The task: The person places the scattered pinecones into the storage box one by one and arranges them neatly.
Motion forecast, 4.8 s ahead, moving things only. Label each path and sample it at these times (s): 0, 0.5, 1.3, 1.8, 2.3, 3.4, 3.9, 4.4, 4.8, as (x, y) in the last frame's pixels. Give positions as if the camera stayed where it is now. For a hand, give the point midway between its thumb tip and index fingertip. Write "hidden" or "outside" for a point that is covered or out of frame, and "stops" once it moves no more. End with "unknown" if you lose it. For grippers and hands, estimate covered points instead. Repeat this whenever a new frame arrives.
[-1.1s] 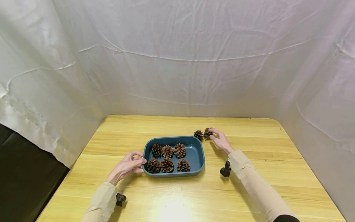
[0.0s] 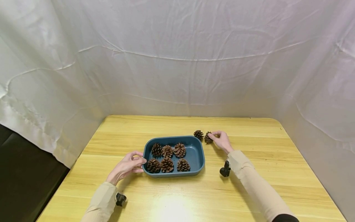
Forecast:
brown pinecone: (209, 138) (209, 138) (209, 139) (209, 138) (208, 135) (200, 135) (197, 139) (196, 141) (195, 142)
right hand: (211, 135) (211, 136) (210, 135) (210, 134) (208, 132) (201, 132) (197, 136) (194, 139) (193, 141)

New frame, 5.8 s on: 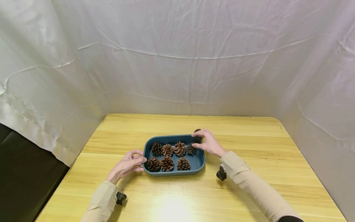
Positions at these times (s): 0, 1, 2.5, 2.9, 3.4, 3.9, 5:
right hand: (193, 140) (195, 137) (205, 132) (203, 133) stops

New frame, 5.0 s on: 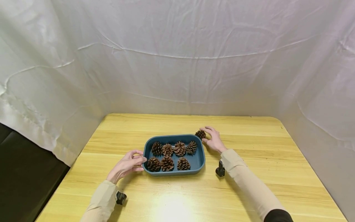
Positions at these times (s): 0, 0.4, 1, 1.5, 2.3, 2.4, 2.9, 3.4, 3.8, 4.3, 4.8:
brown pinecone: (200, 134) (201, 135) (205, 134) (205, 132) (205, 130) (205, 130) (204, 131) (202, 134) (201, 136) (199, 141) (197, 146)
right hand: (203, 134) (204, 135) (206, 133) (206, 132) (205, 129) (204, 129) (203, 130) (200, 132) (197, 135) (196, 140) (195, 145)

